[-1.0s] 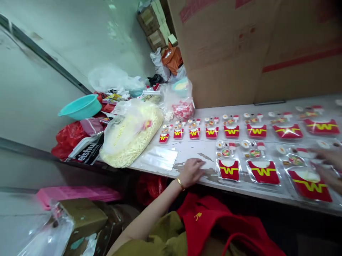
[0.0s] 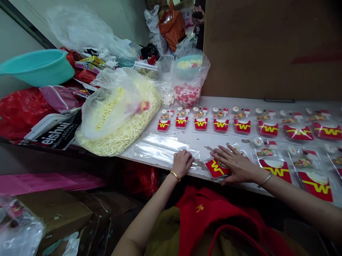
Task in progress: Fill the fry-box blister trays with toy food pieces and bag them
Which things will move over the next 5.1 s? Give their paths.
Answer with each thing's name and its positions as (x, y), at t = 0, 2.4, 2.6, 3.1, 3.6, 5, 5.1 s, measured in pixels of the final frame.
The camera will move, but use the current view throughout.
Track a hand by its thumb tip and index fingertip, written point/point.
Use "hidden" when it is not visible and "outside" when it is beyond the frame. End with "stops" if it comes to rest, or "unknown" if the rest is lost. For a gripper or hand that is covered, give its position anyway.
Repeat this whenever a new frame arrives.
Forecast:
red fry-box blister tray: (223, 165) (222, 161) (217, 162) (201, 169) (234, 164) hidden hidden
red fry-box blister tray: (273, 164) (273, 164) (273, 164) (273, 164) (273, 164) (259, 163) (254, 164)
clear plastic sleeve bag: (171, 151) (232, 166) (214, 168) (202, 174) (249, 169) hidden hidden
right hand: (224, 184)/(211, 155) (230, 168)/(234, 145) (228, 160)/(234, 149) (222, 158)/(218, 157) (242, 144)/(241, 141) (311, 168)/(310, 143) (285, 176)/(280, 150)

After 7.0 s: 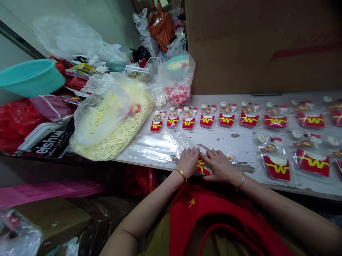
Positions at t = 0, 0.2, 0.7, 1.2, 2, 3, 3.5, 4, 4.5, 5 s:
red fry-box blister tray: (209, 166) (210, 165) (212, 160) (215, 156) (206, 162) outside outside stops
red fry-box blister tray: (274, 159) (274, 159) (274, 159) (274, 159) (274, 159) (274, 159) (270, 136) (250, 153) (220, 155) (211, 165)
clear plastic sleeve bag: (174, 148) (175, 147) (178, 146) (184, 153) (198, 168) outside outside stops
clear plastic sleeve bag: hidden hidden hidden hidden hidden hidden hidden hidden (151, 148) (165, 151)
left hand: (195, 161)/(199, 149) (191, 159)/(192, 152) (195, 166)/(194, 169) (203, 161)/(209, 150) (223, 152)/(221, 152) (236, 136)/(233, 131) unknown
right hand: (204, 178)/(199, 152) (204, 177)/(201, 153) (202, 167)/(203, 146) (209, 162)/(207, 150) (234, 151)/(226, 148) outside (306, 146)/(306, 143) (226, 169)/(226, 167) (210, 169)/(215, 142) (206, 179)/(199, 153)

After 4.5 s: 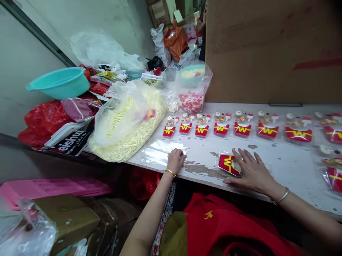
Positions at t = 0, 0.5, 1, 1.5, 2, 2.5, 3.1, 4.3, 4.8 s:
red fry-box blister tray: (238, 165) (229, 176) (227, 178) (227, 173) (236, 172) (238, 171) (226, 178) outside outside
red fry-box blister tray: (334, 172) (334, 172) (334, 172) (334, 172) (334, 172) (334, 172) (334, 172) (340, 161) (280, 177)
clear plastic sleeve bag: (165, 153) (179, 156) (189, 155) (196, 153) (196, 162) (221, 172) (222, 181) outside outside
left hand: (185, 156)/(183, 155) (206, 161)/(203, 165) (213, 175)/(217, 162) (205, 174)/(204, 178) (227, 179)/(226, 176) (226, 170)/(225, 169) (256, 157)/(249, 157) outside (264, 189)/(272, 186)
right hand: (228, 179)/(232, 151) (225, 191)/(217, 161) (223, 191)/(217, 164) (219, 182)/(219, 158) (226, 185)/(226, 156) (260, 175)/(265, 165) (253, 161)/(253, 165) outside (299, 204)/(286, 166)

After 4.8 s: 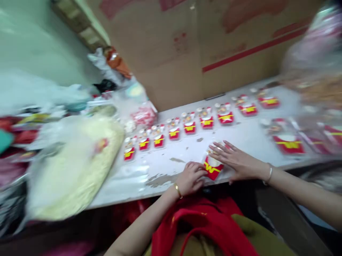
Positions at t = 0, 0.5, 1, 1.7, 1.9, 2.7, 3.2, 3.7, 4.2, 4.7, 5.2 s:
red fry-box blister tray: (215, 164) (189, 171) (182, 177) (186, 180) (185, 180) (192, 170) (194, 164) (193, 165) (189, 178) (209, 159) (260, 132)
red fry-box blister tray: (285, 139) (285, 139) (285, 139) (285, 139) (285, 139) (285, 139) (285, 139) (285, 139) (285, 139) (275, 133) (223, 157)
clear plastic sleeve bag: hidden (123, 185) (141, 179) (154, 169) (157, 165) (157, 171) (168, 170) (182, 172) (187, 181) (208, 159) (261, 129)
left hand: (203, 182)/(208, 176) (141, 178)/(139, 178) (159, 174)/(161, 178) (169, 182)/(172, 170) (164, 182)/(167, 170) (180, 184)/(179, 187) (181, 171)/(184, 160) (187, 165)/(186, 164) (198, 146)/(195, 148) (195, 130)/(193, 134) (237, 99)/(237, 103)
right hand: (228, 182)/(209, 156) (189, 187)/(178, 164) (179, 195)/(166, 168) (180, 199)/(171, 172) (179, 199)/(171, 171) (182, 181)/(180, 159) (186, 171)/(183, 162) (203, 165)/(209, 156) (199, 149)/(202, 152) (261, 140)/(267, 137) (227, 174)/(222, 167)

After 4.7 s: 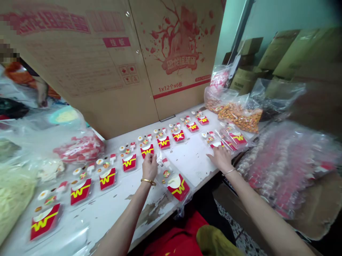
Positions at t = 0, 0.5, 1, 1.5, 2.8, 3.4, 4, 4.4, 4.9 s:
red fry-box blister tray: (175, 183) (206, 145) (213, 152) stops
red fry-box blister tray: (215, 144) (187, 174) (176, 187) (153, 213) (147, 226) (144, 220) (158, 204) (148, 215) (149, 223)
clear plastic sleeve bag: (174, 183) (205, 144) (211, 151) stops
left hand: (156, 155)/(154, 160) (185, 122)/(186, 126) (138, 171)/(140, 170) outside (131, 240)/(127, 220) (127, 244)/(127, 251) (145, 223)/(144, 212) (153, 204)/(152, 204) (157, 171)/(154, 175)
right hand: (208, 152)/(211, 148) (192, 193)/(187, 187) (157, 232)/(152, 209) (149, 249)/(131, 210) (147, 255)/(129, 222) (136, 245)/(133, 208) (166, 205)/(175, 177) (167, 196)/(166, 188) (160, 184)/(165, 177)

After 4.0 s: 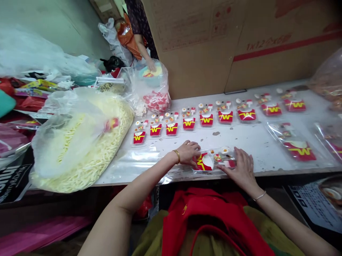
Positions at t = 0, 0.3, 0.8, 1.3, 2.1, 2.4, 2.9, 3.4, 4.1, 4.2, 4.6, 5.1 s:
red fry-box blister tray: (213, 160) (204, 162) (206, 167) (299, 144) hidden hidden (301, 147) stops
red fry-box blister tray: (206, 116) (206, 116) (206, 116) (206, 111) (204, 160) (203, 158) (205, 167) (202, 169) (212, 160) (215, 160) (216, 159) (204, 165)
clear plastic sleeve bag: (192, 165) (197, 168) (205, 171) (299, 140) (301, 145) stops
clear plastic sleeve bag: hidden hidden hidden hidden hidden (132, 163) (158, 163) (165, 154) (173, 156) (176, 161) (198, 169) (201, 170)
left hand: (198, 166)/(198, 159) (210, 157)/(208, 157) (221, 134)/(215, 137) (217, 127)/(214, 122) (173, 165)/(172, 160) (153, 161)/(152, 163) (180, 160)/(179, 164) (186, 167)/(189, 157) (204, 170)/(201, 170) (207, 167)/(206, 160) (203, 161)/(202, 158) (227, 144)/(224, 145)
right hand: (219, 165)/(234, 147) (226, 158)/(222, 152) (224, 145)/(227, 142) (305, 121)/(301, 128) (207, 179)/(194, 153) (201, 173)/(191, 152) (202, 182)/(188, 158) (199, 182)/(190, 159) (204, 172)/(199, 150) (210, 175)/(204, 149) (230, 160)/(237, 148) (227, 151)/(227, 153)

